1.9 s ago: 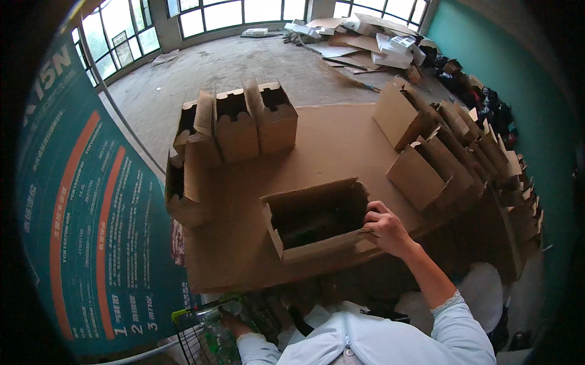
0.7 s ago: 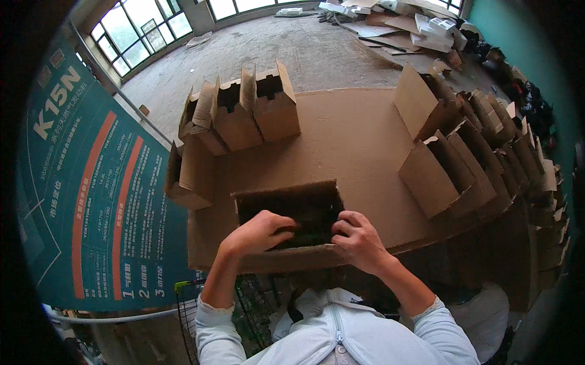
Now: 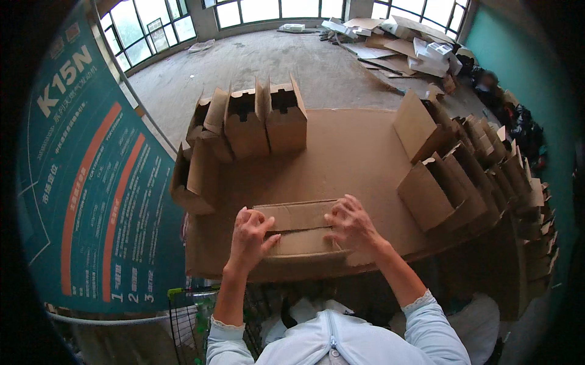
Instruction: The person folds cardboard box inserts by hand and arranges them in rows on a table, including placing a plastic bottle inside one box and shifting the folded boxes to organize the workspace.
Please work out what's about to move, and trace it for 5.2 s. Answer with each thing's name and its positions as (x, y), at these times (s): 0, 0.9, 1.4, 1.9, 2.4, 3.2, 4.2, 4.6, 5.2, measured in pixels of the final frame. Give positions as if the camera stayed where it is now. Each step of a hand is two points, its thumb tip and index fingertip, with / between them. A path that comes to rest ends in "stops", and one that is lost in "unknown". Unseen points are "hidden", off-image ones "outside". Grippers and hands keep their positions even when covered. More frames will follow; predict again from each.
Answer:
brown cardboard box: (297, 230) (312, 210) (339, 148) (331, 113) (327, 104) (321, 111) stops
brown cardboard box: (423, 125) (423, 125) (423, 125) (423, 125) (423, 125) (354, 169) (313, 239) stops
clear bottle with green cap: hidden hidden hidden hidden hidden hidden hidden (196, 334) (318, 234)
left hand: (277, 246)/(274, 218) (298, 255)/(294, 218) (355, 184)/(335, 157) (351, 137)/(336, 123) (334, 121)/(322, 109) (205, 317)/(205, 316) (252, 325)/(241, 324) (200, 336)/(198, 329) (308, 255)/(305, 231)
right hand: (329, 239)/(322, 213) (345, 213)/(362, 184) (359, 160)/(336, 161) (350, 123)/(336, 125) (359, 103)/(373, 95) (385, 205)/(384, 199) (359, 254)/(350, 248) (354, 246)/(351, 240) (347, 250)/(351, 248)

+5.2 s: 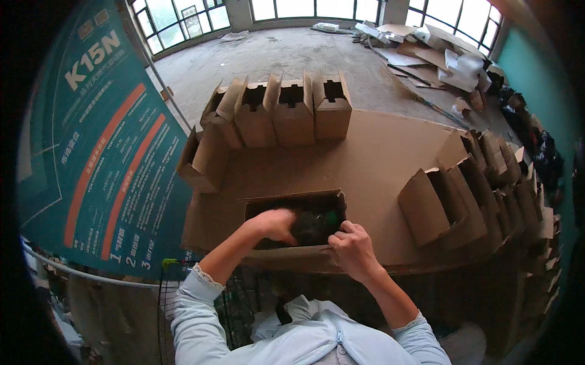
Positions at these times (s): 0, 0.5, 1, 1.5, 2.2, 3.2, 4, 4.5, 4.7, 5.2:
brown cardboard box: (295, 226) (300, 224) (302, 223) (304, 223) (292, 226) (293, 218) (300, 222) (338, 197) (367, 159) (371, 107)
clear bottle with green cap: (309, 225) (294, 225) (294, 225) (294, 225) (294, 225) hidden hidden hidden hidden hidden
clear bottle with green cap: hidden hidden hidden (208, 281) (178, 236) hidden hidden hidden hidden hidden
left hand: (294, 244)/(297, 221) (267, 229)/(281, 223) (216, 289)/(209, 285) (215, 287)/(213, 288) (185, 248)/(188, 212) (268, 225)/(258, 206) (265, 259)/(283, 224) (330, 243)/(333, 209) (362, 193)/(364, 170) (372, 137)/(380, 122)
right hand: (332, 246)/(335, 244) (334, 247)/(340, 245) (339, 246)/(346, 243) (341, 244)/(347, 240) (335, 246)/(338, 246) (328, 223)/(335, 197) (336, 241)/(355, 214) (367, 205)/(370, 198) (387, 177)/(382, 175) (390, 125)/(386, 121)

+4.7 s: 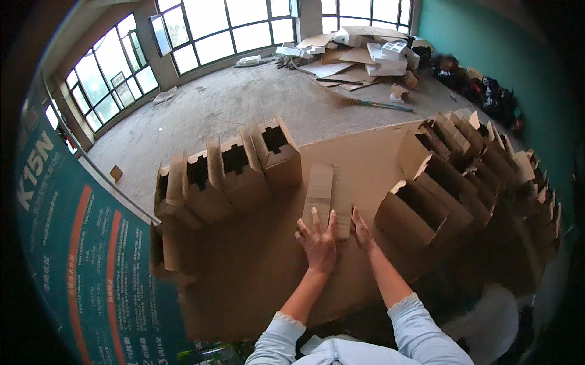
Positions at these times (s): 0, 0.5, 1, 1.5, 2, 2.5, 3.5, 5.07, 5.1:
brown cardboard box: (328, 201) (313, 141) stops
brown cardboard box: (410, 215) (410, 215) (410, 215) (408, 216) (302, 280) (291, 295) (289, 299) (279, 301) (278, 301)
left hand: (336, 235)/(330, 214) (325, 172)/(328, 154) (313, 175)/(318, 154) (284, 293)/(280, 283) outside outside outside (263, 314)/(248, 285) (265, 315)/(250, 285)
right hand: (354, 209)/(348, 205) (338, 152)/(332, 148) (321, 185)/(324, 172) (415, 241)/(417, 227) (335, 296)/(327, 294) (319, 310)/(315, 307) (322, 314)/(313, 311) (310, 304)/(291, 285) (312, 304)/(291, 287)

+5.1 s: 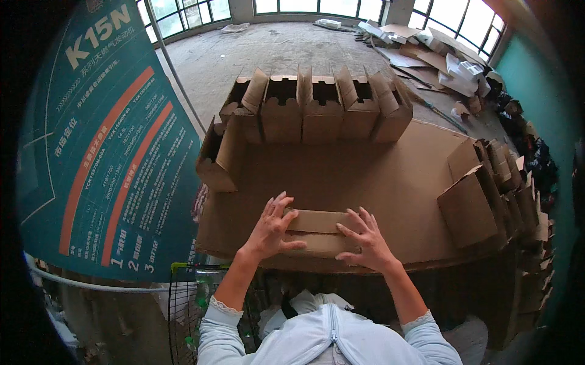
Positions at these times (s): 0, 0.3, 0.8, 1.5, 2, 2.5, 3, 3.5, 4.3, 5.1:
brown cardboard box: (318, 233) (320, 232) (215, 223) (209, 206) stops
brown cardboard box: (472, 207) (472, 207) (472, 207) (472, 207) (470, 210) (359, 212) (347, 214) (350, 217) (328, 227) (335, 225)
clear bottle with green cap: hidden hidden hidden hidden hidden hidden hidden hidden (353, 213) (338, 229)
left hand: (300, 242)/(302, 205) (296, 254)/(314, 221) (225, 254)/(204, 228) (209, 233)/(188, 213) (194, 231)/(176, 221) (205, 316)/(199, 314) (237, 326)/(230, 324) (239, 321)/(231, 320) (342, 236)/(348, 200) (213, 290)/(211, 292)
right hand: (348, 248)/(341, 221) (349, 249)/(334, 220) (242, 206)/(211, 205) (377, 221)/(378, 198) (469, 224)/(477, 219) (382, 252)/(377, 248) (360, 257)/(363, 249) (372, 263)/(374, 259) (371, 258)/(373, 258) (373, 257)/(373, 256)

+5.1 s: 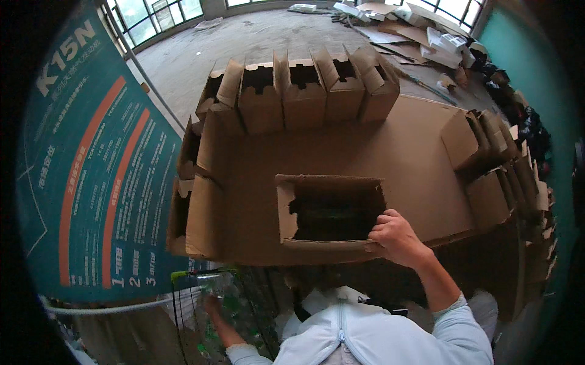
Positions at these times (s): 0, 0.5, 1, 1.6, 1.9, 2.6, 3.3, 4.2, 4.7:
brown cardboard box: (330, 214) (331, 216) (332, 215) (334, 218) (348, 216) (340, 222) (332, 219) (298, 178) (268, 139)
clear bottle with green cap: hidden hidden hidden (196, 284) (359, 202) (330, 211) hidden hidden hidden
left hand: (217, 293)/(216, 296) (238, 301)/(231, 297) (252, 333)/(246, 328) (234, 314)/(213, 262) (338, 229)/(340, 195) (305, 232)/(295, 213) (304, 249)/(306, 197) (267, 200)/(278, 164) (238, 152)/(235, 131)
right hand: (373, 244)/(373, 243) (382, 244)/(381, 240) (379, 245)/(378, 240) (367, 246)/(365, 245) (378, 240)/(378, 238) (368, 233)/(372, 206) (363, 247)/(359, 205) (339, 202)/(333, 164) (296, 157)/(289, 124)

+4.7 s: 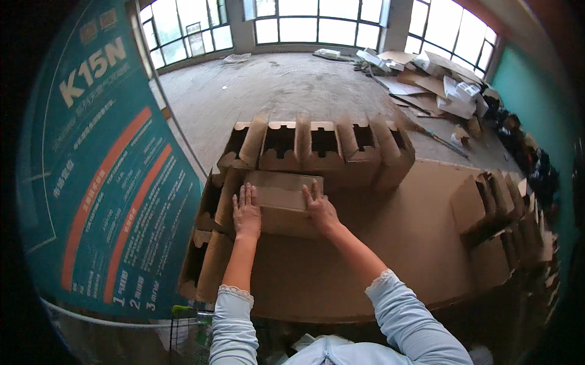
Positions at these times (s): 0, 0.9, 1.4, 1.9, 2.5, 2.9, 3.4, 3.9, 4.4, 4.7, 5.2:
brown cardboard box: (493, 261) (487, 261) (368, 273) (336, 289) (333, 291) (340, 294) (332, 294) (332, 296) (336, 289) (301, 274) (253, 251)
clear bottle with green cap: hidden hidden hidden hidden (217, 361) (282, 303) (333, 297) hidden hidden hidden hidden
left hand: (253, 208)/(252, 187) (251, 262)/(247, 247) (220, 357)/(217, 355) outside outside (222, 309)/(218, 304) (311, 290)/(303, 285) (304, 302)/(301, 277) (311, 308)/(326, 281) (292, 303)/(291, 279) (255, 279)/(243, 259)
right hand: (308, 220)/(304, 187) (477, 270)/(485, 265) (384, 292)/(377, 287) (355, 308)/(348, 306) (350, 309)/(341, 302) (369, 304)/(368, 301) (365, 306)/(364, 305) (357, 301)/(363, 274) (360, 303)/(345, 281) (332, 269)/(307, 255) (275, 249)/(264, 231)

